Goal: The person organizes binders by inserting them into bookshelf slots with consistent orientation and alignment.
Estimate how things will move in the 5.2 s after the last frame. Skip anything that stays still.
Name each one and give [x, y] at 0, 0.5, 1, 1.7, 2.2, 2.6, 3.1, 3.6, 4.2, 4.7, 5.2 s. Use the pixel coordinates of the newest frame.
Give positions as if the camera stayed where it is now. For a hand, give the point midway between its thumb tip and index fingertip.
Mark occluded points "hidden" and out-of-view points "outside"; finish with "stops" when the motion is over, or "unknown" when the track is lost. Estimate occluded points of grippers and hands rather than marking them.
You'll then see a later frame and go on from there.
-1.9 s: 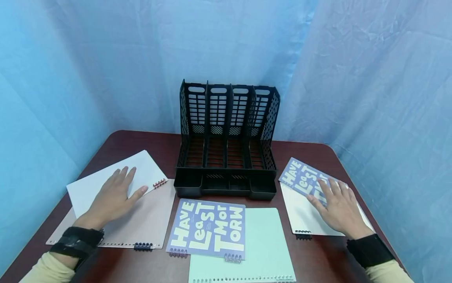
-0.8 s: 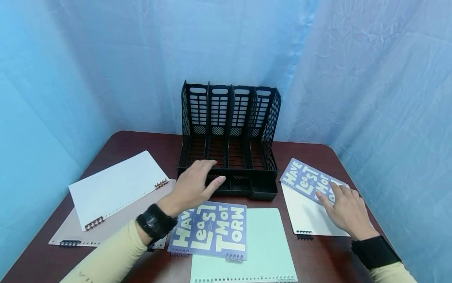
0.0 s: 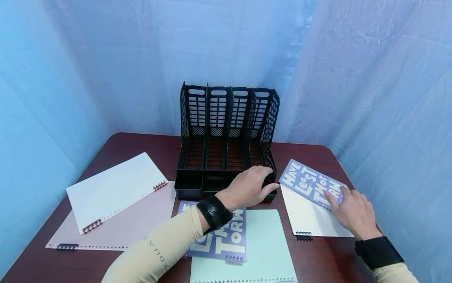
small purple lettered notebook: [312, 184] [314, 185] [312, 185] [313, 185] [312, 185] [310, 188] [312, 189] [312, 189] [313, 184] [316, 174] [324, 169]
left hand: [276, 179] [298, 186] [307, 189] [304, 193] [304, 201] [299, 204] [298, 200] [301, 198] [312, 187] [318, 179] [306, 164]
right hand: [335, 191] [344, 199] [345, 205] [345, 208] [341, 204] [315, 206] [313, 207] [317, 207] [328, 204] [332, 203] [332, 194]

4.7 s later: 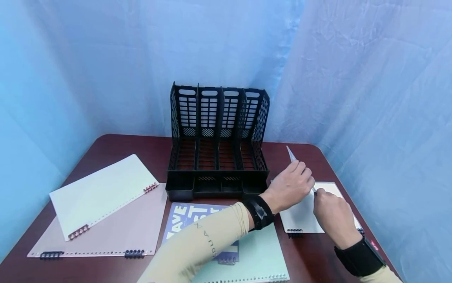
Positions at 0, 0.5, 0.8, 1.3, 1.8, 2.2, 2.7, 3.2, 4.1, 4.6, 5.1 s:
small purple lettered notebook: [305, 173] [313, 167] [315, 162] [316, 155] [307, 145] [304, 140] [288, 132] [276, 127] [265, 135] [266, 139] [266, 142]
left hand: [307, 177] [296, 163] [262, 150] [212, 138] [173, 147] [175, 159] stops
right hand: [320, 200] [321, 192] [321, 189] [315, 178] [305, 170] [298, 164] [281, 160] [270, 153] [266, 156] stops

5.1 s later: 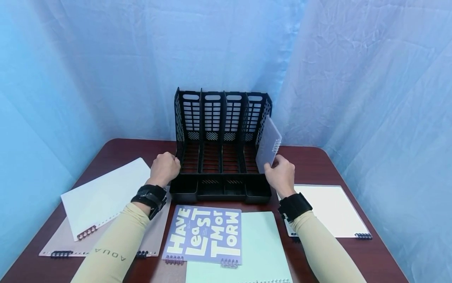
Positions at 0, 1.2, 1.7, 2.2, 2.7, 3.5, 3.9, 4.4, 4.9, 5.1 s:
small purple lettered notebook: [268, 145] [269, 147] [256, 147] stops
white notebook with dark rings: [326, 211] [326, 211] [326, 211] [326, 211] [326, 211] [326, 211] [308, 207] [307, 204] stops
left hand: [178, 165] [179, 164] [178, 154] [207, 161] [260, 194] [304, 226] [302, 232] [300, 220] stops
right hand: [269, 163] [270, 167] [274, 172] [284, 189] [313, 212] [329, 227] [325, 229] [323, 229] [325, 230] [324, 232]

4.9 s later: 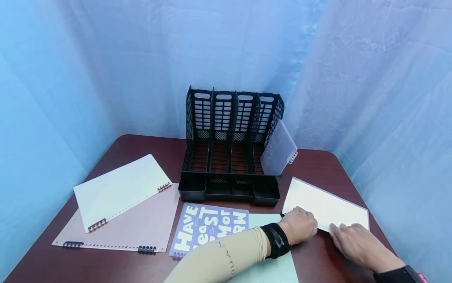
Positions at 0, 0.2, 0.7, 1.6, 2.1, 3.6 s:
white notebook with dark rings: [326, 208] [327, 208] [330, 210] [336, 202] [351, 186] [373, 128]
left hand: [309, 222] [309, 225] [312, 221] [322, 196] [270, 160] [190, 162]
right hand: [335, 236] [334, 238] [334, 236] [345, 223] [352, 210] [351, 183]

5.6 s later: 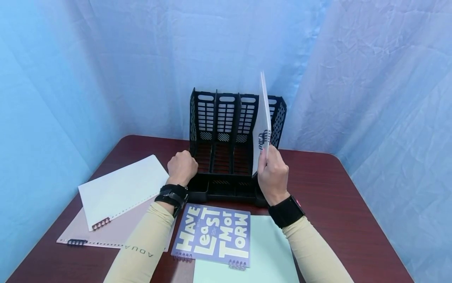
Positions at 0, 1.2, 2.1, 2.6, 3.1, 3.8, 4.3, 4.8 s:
white notebook with dark rings: [262, 126] [259, 127] [261, 139] stops
left hand: [193, 163] [193, 163] [193, 164] [192, 164] [193, 155] [212, 179] [213, 232] [211, 246]
right hand: [264, 147] [260, 148] [272, 149] [269, 153] [270, 159] [240, 206] [230, 245] [226, 257]

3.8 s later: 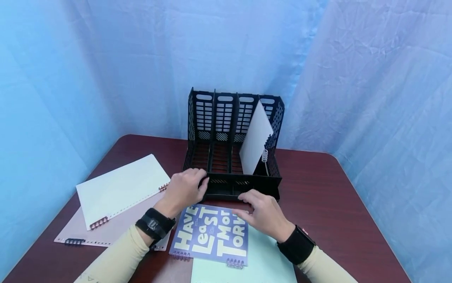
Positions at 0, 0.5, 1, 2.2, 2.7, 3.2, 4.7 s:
purple lettered notebook with purple rings: [210, 233] [210, 233] [214, 233] [214, 228] [217, 220] [223, 211] [260, 159]
left hand: [209, 178] [210, 231] [208, 245] [201, 242] [200, 221] [216, 215] [186, 158]
right hand: [237, 205] [227, 244] [223, 256] [225, 252] [233, 243] [236, 233] [261, 187]

